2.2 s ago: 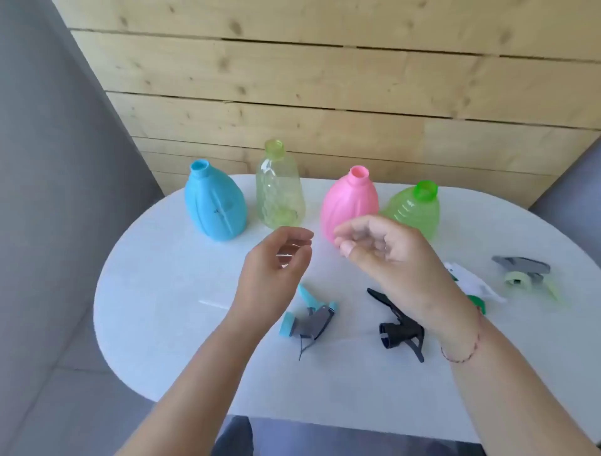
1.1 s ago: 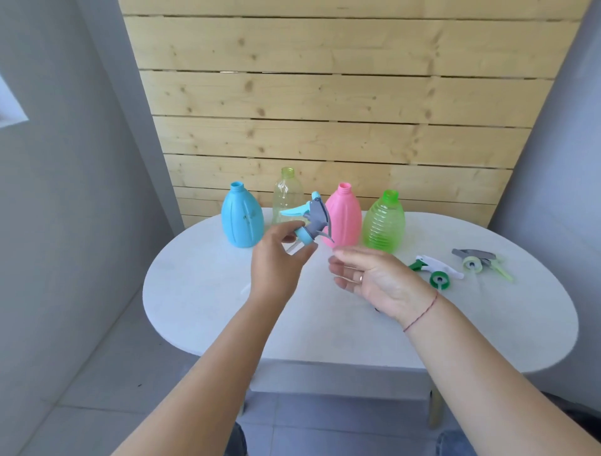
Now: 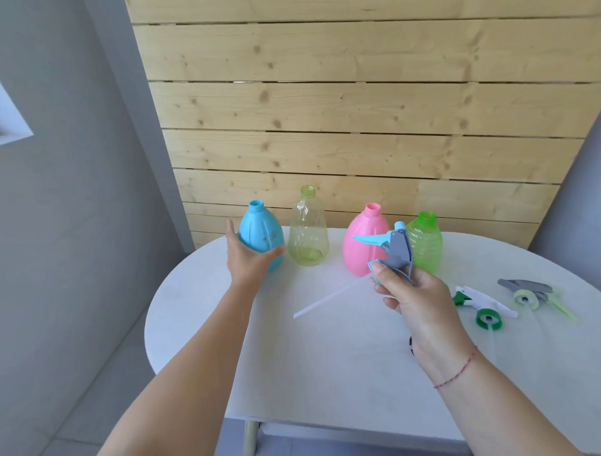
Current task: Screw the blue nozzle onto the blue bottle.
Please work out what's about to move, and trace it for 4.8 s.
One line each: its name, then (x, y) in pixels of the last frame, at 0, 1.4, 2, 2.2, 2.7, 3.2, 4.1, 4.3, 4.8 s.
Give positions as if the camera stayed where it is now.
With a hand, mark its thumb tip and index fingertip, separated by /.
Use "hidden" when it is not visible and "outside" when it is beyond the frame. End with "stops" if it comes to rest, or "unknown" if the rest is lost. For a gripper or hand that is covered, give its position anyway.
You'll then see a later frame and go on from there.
blue bottle: (261, 235) (382, 324) (375, 402) (377, 390) (382, 308) (386, 303) (345, 287) (277, 268) (246, 239)
blue and gray spray nozzle: (397, 249) (435, 239) (462, 287) (484, 270) (434, 239) (456, 206) (374, 215) (258, 196) (238, 187)
left hand: (289, 245)/(235, 220) (396, 362)/(387, 283) (375, 390)/(414, 378) (379, 351)/(421, 365) (410, 347)/(369, 275) (369, 296)/(388, 290) (386, 321)/(323, 256) (310, 286)/(266, 246) (261, 254)/(239, 222)
right hand: (374, 263)/(375, 263) (414, 275)/(403, 248) (442, 324)/(402, 291) (457, 312)/(409, 281) (402, 258)/(405, 261) (448, 239)/(419, 229) (343, 238)/(359, 228) (289, 262)/(308, 240) (252, 247)/(264, 233)

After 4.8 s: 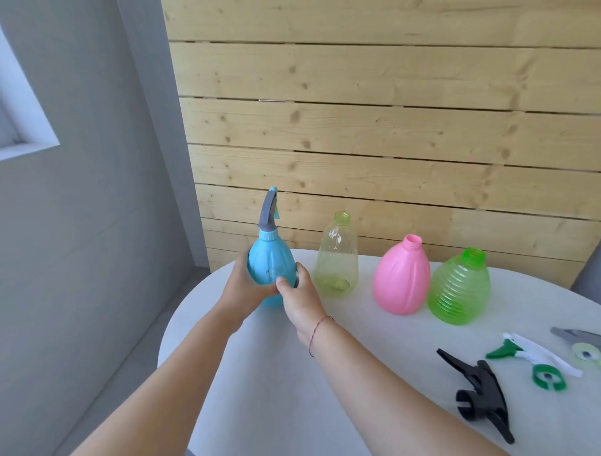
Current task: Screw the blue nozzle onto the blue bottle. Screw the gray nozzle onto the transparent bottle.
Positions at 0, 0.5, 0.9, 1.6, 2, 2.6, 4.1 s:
transparent bottle: (337, 257) (337, 257) (337, 257) (337, 257) (337, 257) (338, 253) (414, 302)
gray and pale green spray nozzle: (582, 342) (582, 342) (582, 342) (582, 342) (571, 336) outside (554, 204)
left hand: (288, 284)/(264, 247) (286, 291)/(256, 257) (374, 352)/(380, 335) (398, 376)/(410, 370) (371, 337)/(378, 325) (367, 280)/(310, 250) (426, 352)/(395, 276)
right hand: (278, 275)/(289, 259) (278, 282)/(285, 278) (439, 336)/(426, 337) outside (564, 331)/(591, 352) (590, 278)/(591, 281) (554, 255)/(521, 242)

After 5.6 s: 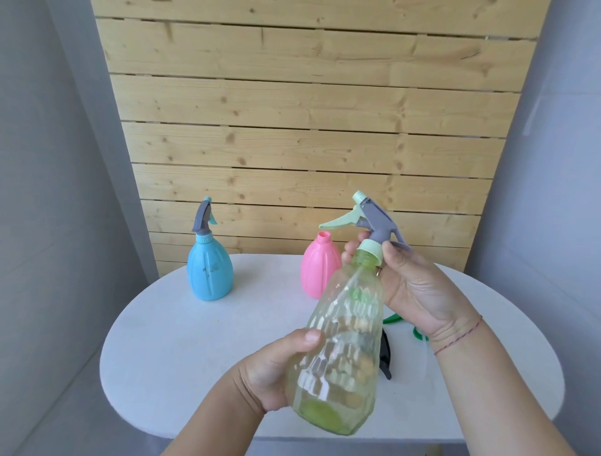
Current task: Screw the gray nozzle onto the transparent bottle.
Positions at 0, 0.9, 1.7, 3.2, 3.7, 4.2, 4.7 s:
transparent bottle: (341, 348) (338, 306) (331, 295) (347, 296) (327, 306) (272, 277) (264, 261)
gray and pale green spray nozzle: (375, 222) (375, 231) (378, 221) (394, 210) (343, 217) (275, 205) (261, 205)
left hand: (340, 327)/(370, 336) (355, 332)/(329, 277) (350, 336)/(310, 278) (360, 347)/(330, 286) (349, 331)/(319, 286) (282, 292)/(265, 265) (269, 276)/(252, 250)
right hand: (382, 244)/(354, 236) (355, 241)/(357, 245) (358, 230)/(360, 232) (381, 223)/(367, 234) (341, 242)/(323, 239) (273, 283)/(283, 249) (263, 269)/(276, 244)

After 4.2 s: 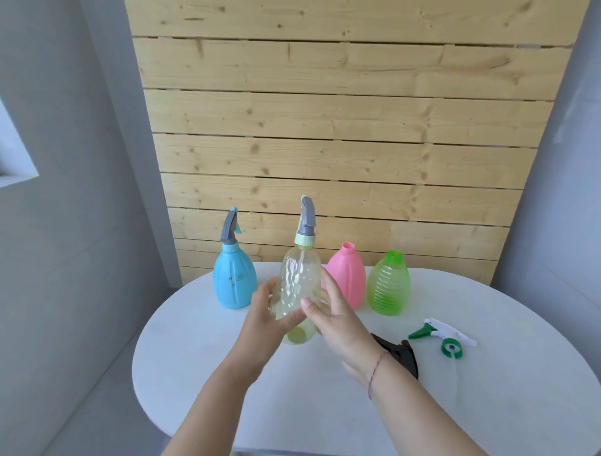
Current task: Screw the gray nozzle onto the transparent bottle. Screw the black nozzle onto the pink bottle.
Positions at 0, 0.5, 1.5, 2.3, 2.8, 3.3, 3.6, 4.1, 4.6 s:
transparent bottle: (300, 290) (288, 270) stops
pink bottle: (346, 276) (346, 276) (346, 276) (346, 276) (346, 276) (347, 273) (345, 276) (354, 305) (374, 328)
gray and pale green spray nozzle: (306, 220) (287, 216) stops
black spray nozzle: (402, 355) (402, 355) (402, 355) (397, 360) (418, 295) (446, 287) (445, 280) (478, 201) (385, 252)
left hand: (309, 305)/(292, 277) (292, 286)/(275, 260) (327, 322)/(325, 301) (400, 376)/(391, 379) (417, 320)/(398, 293) (375, 284)/(322, 252) (368, 292)/(334, 259) (378, 335)/(343, 281) (396, 354)/(371, 291)
right hand: (301, 296)/(310, 262) (286, 279)/(299, 254) (408, 314)/(403, 319) (405, 355)/(412, 367) (409, 307)/(406, 311) (434, 292)/(435, 312) (433, 282)/(431, 299) (464, 211)/(466, 242) (383, 271)/(382, 268)

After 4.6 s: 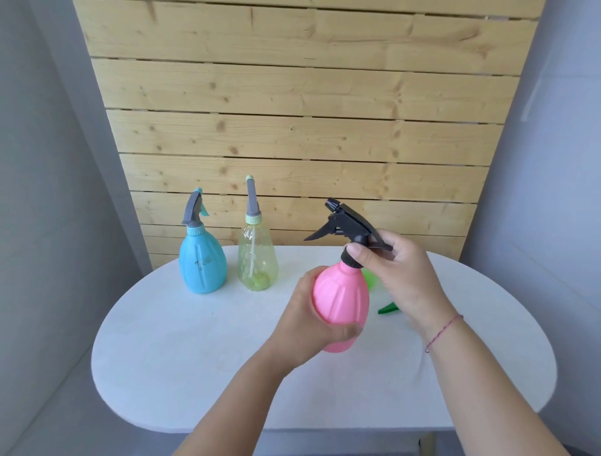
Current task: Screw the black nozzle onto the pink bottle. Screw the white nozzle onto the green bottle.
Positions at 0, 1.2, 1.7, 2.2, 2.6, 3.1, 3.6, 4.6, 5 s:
pink bottle: (340, 305) (340, 301) (344, 293) (353, 289) (350, 286) (338, 298) (304, 267) (304, 261) (304, 261)
black spray nozzle: (350, 228) (360, 237) (389, 225) (404, 231) (394, 221) (358, 225) (314, 210) (306, 212) (306, 212)
left hand: (361, 328)/(338, 268) (363, 318)/(326, 261) (320, 261)/(334, 279) (349, 281)/(331, 265) (361, 315)/(329, 264) (359, 326)/(329, 270) (316, 310)/(282, 284) (325, 308)/(309, 286) (388, 271)/(343, 238)
right hand: (347, 247)/(347, 244) (339, 252)/(350, 249) (365, 240)/(371, 237) (390, 240)/(383, 242) (381, 245)/(376, 239) (348, 253)/(346, 241) (304, 229)/(306, 220) (341, 252)/(343, 244) (411, 295)/(440, 317)

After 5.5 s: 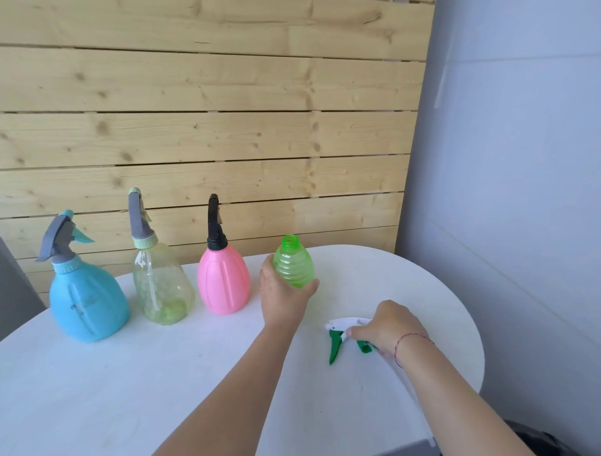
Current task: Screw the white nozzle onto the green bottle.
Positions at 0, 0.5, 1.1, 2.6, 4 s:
green ribbed bottle: (293, 265) (250, 358) (225, 363) (228, 396) (253, 352)
white and green spray nozzle: (350, 330) hidden hidden hidden (238, 335)
left hand: (319, 282)/(280, 254) (294, 368)/(253, 308) (277, 367)/(240, 303) (286, 354)/(279, 314) (301, 353)/(263, 305)
right hand: (347, 331)/(375, 330) (355, 229)/(353, 238) (317, 200)/(309, 214) (271, 276)/(287, 283) (319, 257)/(311, 270)

